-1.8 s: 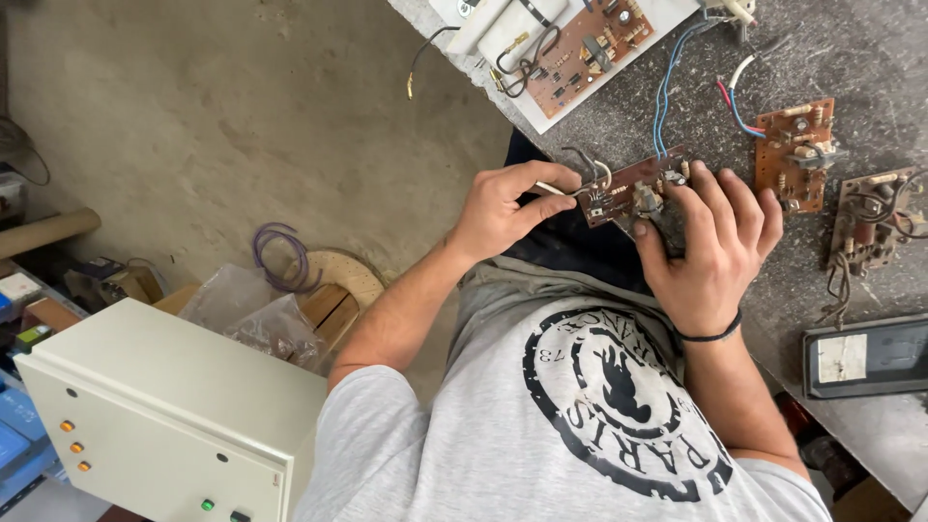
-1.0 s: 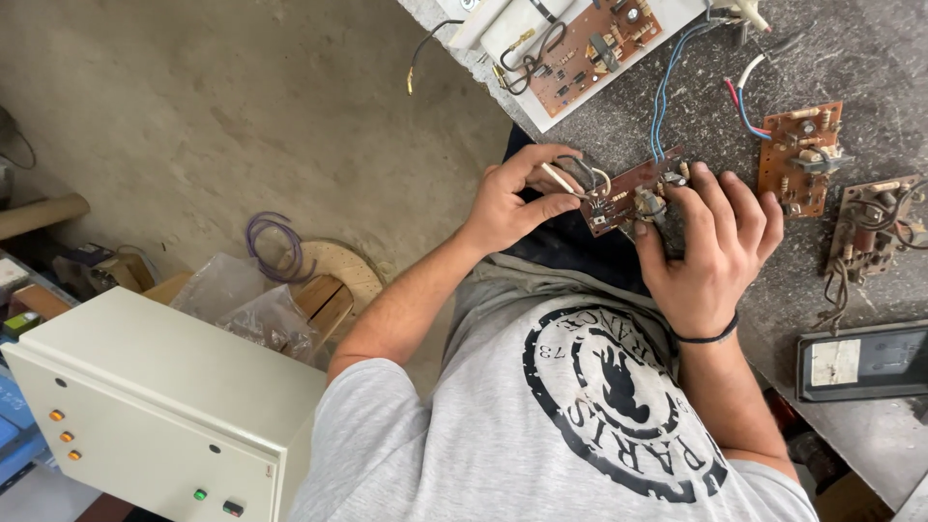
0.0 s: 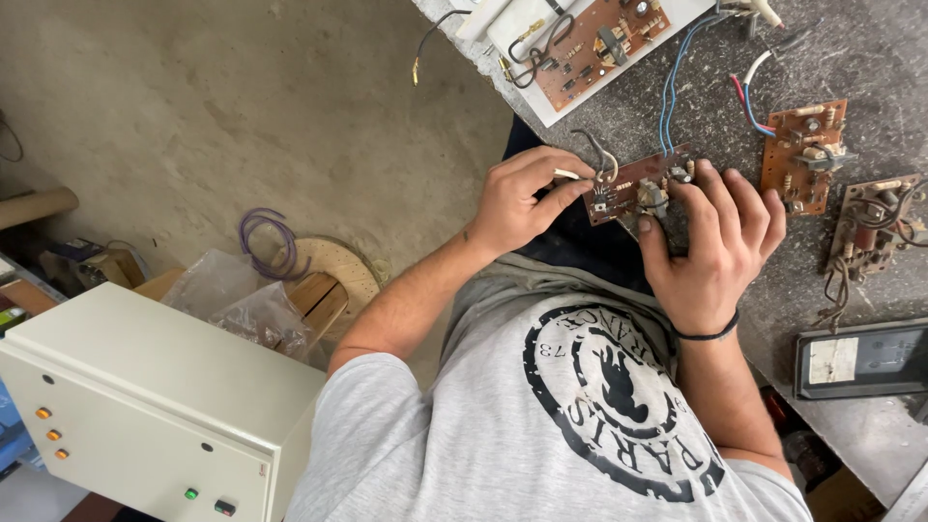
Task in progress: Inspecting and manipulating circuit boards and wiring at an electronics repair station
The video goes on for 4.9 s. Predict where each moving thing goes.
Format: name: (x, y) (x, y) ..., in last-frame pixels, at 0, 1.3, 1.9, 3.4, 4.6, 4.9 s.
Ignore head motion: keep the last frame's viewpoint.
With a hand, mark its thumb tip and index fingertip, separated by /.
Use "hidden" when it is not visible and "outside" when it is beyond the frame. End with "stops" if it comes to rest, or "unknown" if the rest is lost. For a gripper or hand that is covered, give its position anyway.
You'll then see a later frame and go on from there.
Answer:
dark brown circuit board with blue wires: (638, 190) (637, 182) (640, 184) (646, 189) (805, 184) (854, 175)
orange circuit board with red, blue and white wires: (803, 155) (803, 155) (803, 155) (803, 155) outside outside
left hand: (590, 185)/(591, 176) (588, 164)/(588, 157) (602, 185)/(603, 153) (631, 185)/(625, 135) (635, 182)/(647, 145) (551, 147)/(554, 127)
right hand: (649, 211)/(675, 188) (649, 211)/(673, 188) (652, 209)/(675, 188) (658, 205)/(682, 190) (835, 214)/(862, 177) (925, 221)/outside

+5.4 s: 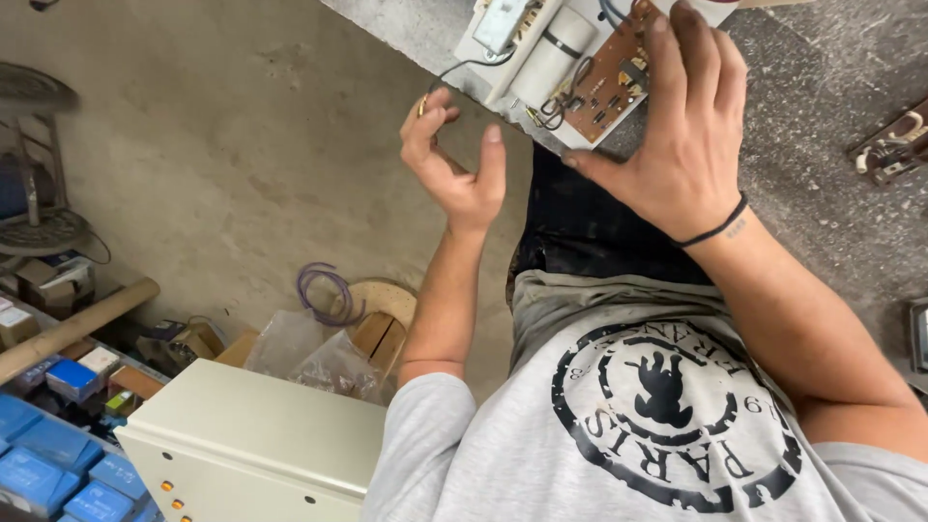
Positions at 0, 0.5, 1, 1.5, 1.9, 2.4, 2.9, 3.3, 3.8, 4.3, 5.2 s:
white chassis with circuit board and green panel: (583, 32) (587, 30) (590, 24) (588, 22) (596, 24) (602, 23) (603, 23) (605, 19) (598, 17) (600, 14) (607, 19)
left hand: (488, 128)/(441, 110) (524, 106)/(493, 76) (516, 95)/(506, 71) (538, 114)/(507, 68) (569, 126)/(504, 64) (581, 128)/(506, 68) (559, 126)/(511, 72) (537, 149)/(523, 137) (550, 136)/(543, 124) (565, 139)/(541, 147) (571, 145)/(533, 137)
right hand: (562, 150)/(662, 21) (566, 119)/(668, 3) (584, 125)/(667, 3) (586, 131)/(652, 0) (586, 132)/(675, 18) (596, 146)/(677, 21) (592, 143)/(679, 28) (596, 143)/(689, 28) (604, 151)/(691, 36) (596, 141)/(693, 27) (597, 160)/(705, 24)

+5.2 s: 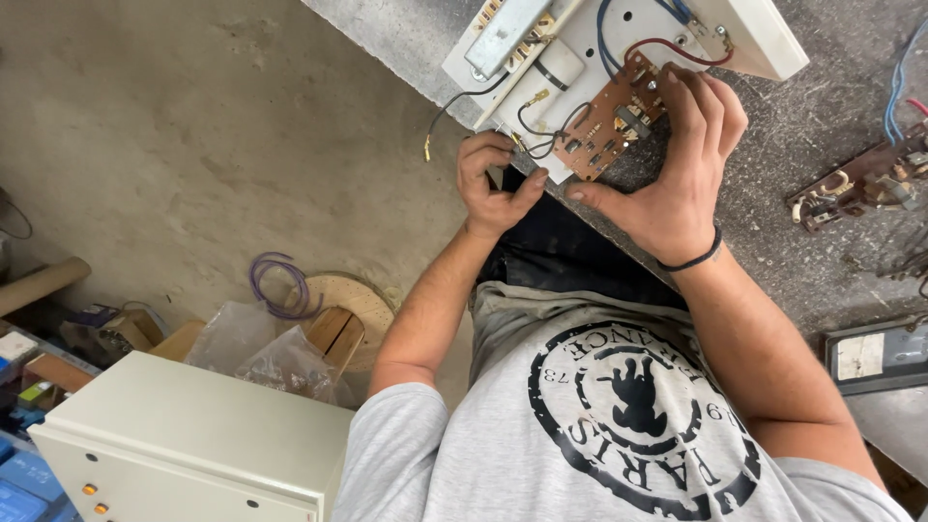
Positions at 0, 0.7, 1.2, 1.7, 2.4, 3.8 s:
dark brown circuit board with blue wires: (856, 187) (856, 187) (856, 187) (856, 187) (856, 187) (784, 207)
white chassis with circuit board and green panel: (583, 55) (601, 49) (612, 32) (599, 42) stops
left hand: (541, 170)/(505, 160) (546, 170)/(521, 160) (556, 200)/(548, 188) (642, 279)/(627, 267) (687, 332)/(698, 313) (776, 179)/(812, 154)
right hand: (566, 192)/(672, 76) (575, 175)/(660, 91) (590, 159)/(685, 57) (649, 203)/(689, 158) outside (809, 211)/(868, 176)

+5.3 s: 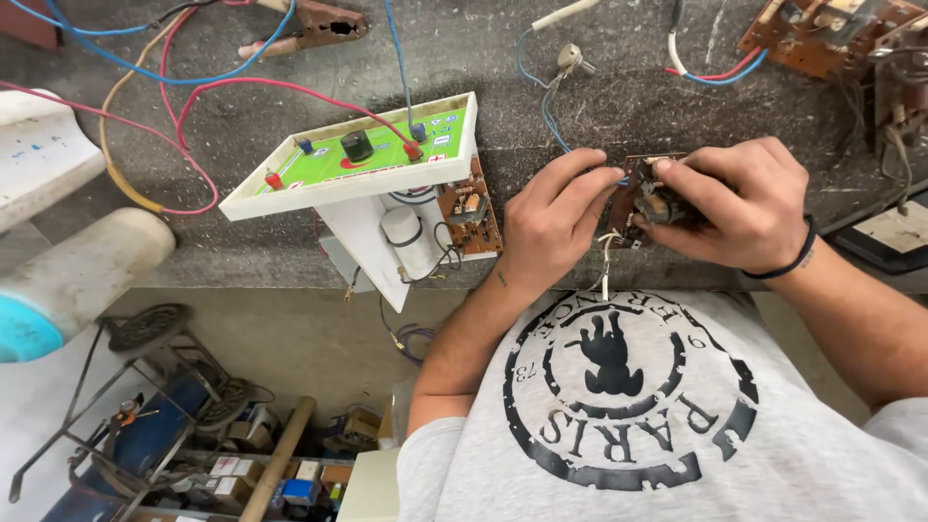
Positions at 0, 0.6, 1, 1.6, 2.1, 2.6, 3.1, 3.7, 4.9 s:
dark brown circuit board with blue wires: (650, 200) (616, 249) (630, 265) (635, 254) (660, 230) (660, 229) (656, 228) (652, 227) (623, 238)
left hand: (609, 185)/(616, 172) (591, 189)/(612, 197) (611, 204)/(624, 208) (593, 192)/(605, 195) (590, 190)/(612, 195) (623, 195)/(622, 188) (615, 191)/(625, 185) (613, 186)/(622, 180) (610, 190)/(618, 183)
right hand: (644, 221)/(662, 163) (654, 215)/(679, 159) (662, 222)/(693, 160) (652, 218)/(681, 164) (651, 206)/(686, 158) (654, 201)/(685, 156) (653, 200)/(685, 155) (659, 195)/(684, 158) (649, 196)/(675, 150)

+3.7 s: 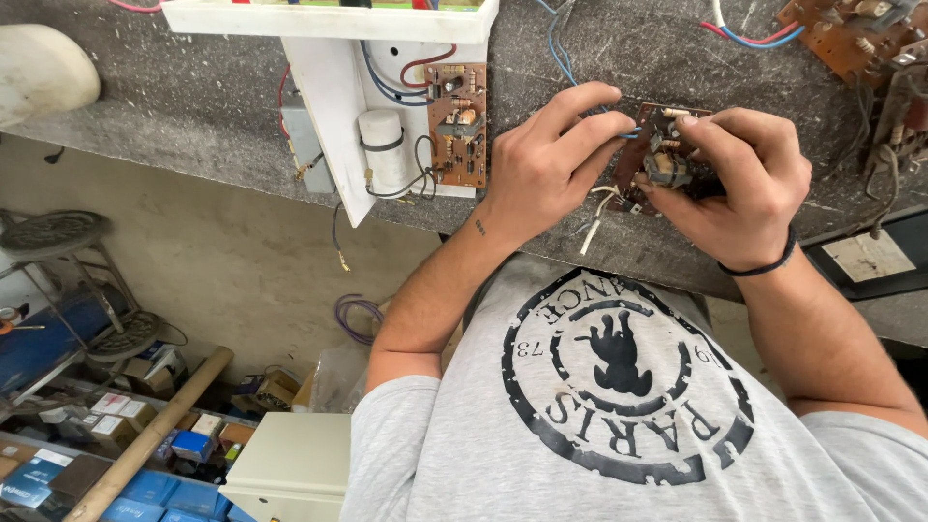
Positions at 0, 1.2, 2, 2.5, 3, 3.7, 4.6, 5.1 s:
dark brown circuit board with blue wires: (657, 158) (648, 155) (650, 154) (655, 152) (661, 153) (650, 159) (647, 171) (642, 194)
left hand: (617, 132)/(628, 124) (613, 131)/(624, 126) (617, 133)/(626, 125) (615, 132)/(628, 124) (623, 138)/(630, 119) (660, 187)/(641, 122) (612, 153)/(638, 131) (611, 178)/(630, 167)
right hand: (653, 165)/(690, 124) (644, 161)/(686, 110) (644, 162)/(689, 110) (653, 162)/(685, 117) (654, 166)/(688, 126) (654, 181)/(667, 152) (652, 204)/(665, 184) (659, 186)/(706, 146)

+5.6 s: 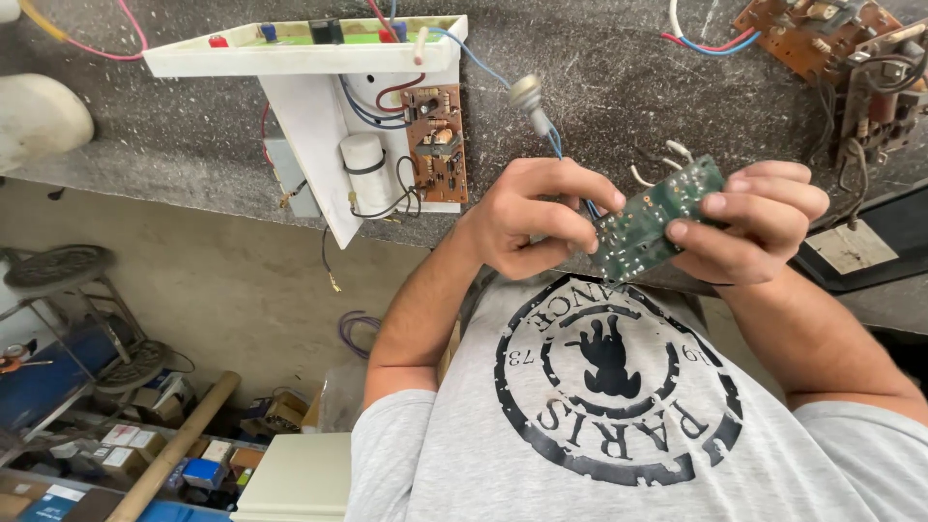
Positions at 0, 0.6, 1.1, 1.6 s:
left hand: (575, 240)/(593, 249) (579, 192)/(574, 191) (581, 199)/(603, 208) (583, 189)/(602, 218)

